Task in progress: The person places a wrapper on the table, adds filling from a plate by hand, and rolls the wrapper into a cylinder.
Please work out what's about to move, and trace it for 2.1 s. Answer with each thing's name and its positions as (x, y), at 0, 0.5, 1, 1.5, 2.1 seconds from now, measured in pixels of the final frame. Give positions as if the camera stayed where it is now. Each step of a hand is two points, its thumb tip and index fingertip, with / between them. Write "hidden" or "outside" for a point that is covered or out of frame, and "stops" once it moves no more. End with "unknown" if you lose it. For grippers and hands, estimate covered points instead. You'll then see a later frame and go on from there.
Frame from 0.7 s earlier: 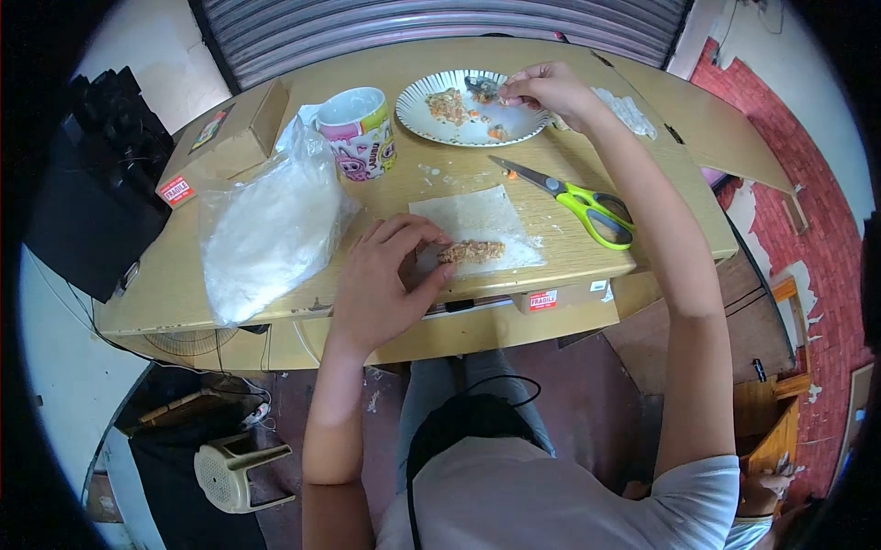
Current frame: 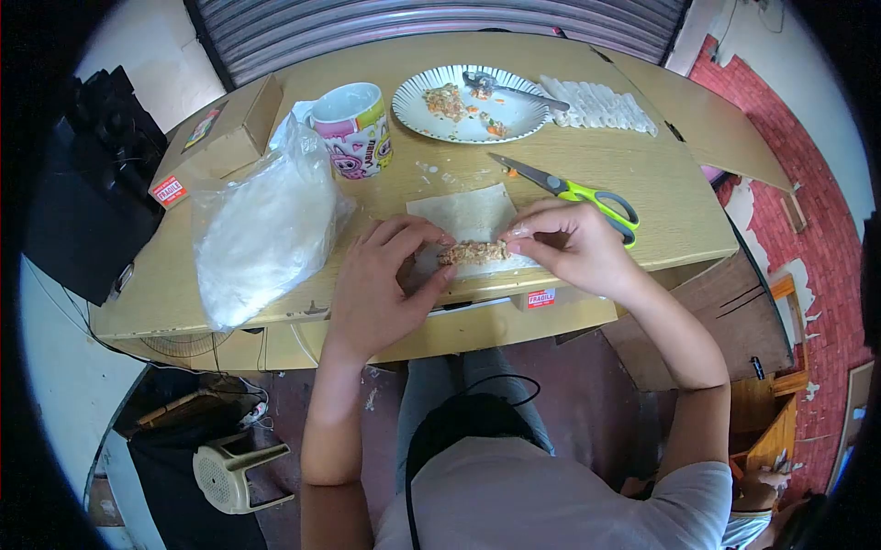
right hand: (514, 247)/(508, 242) (515, 257)/(516, 247) (510, 259)/(508, 235) (498, 262)/(490, 237) (487, 261)/(476, 239)

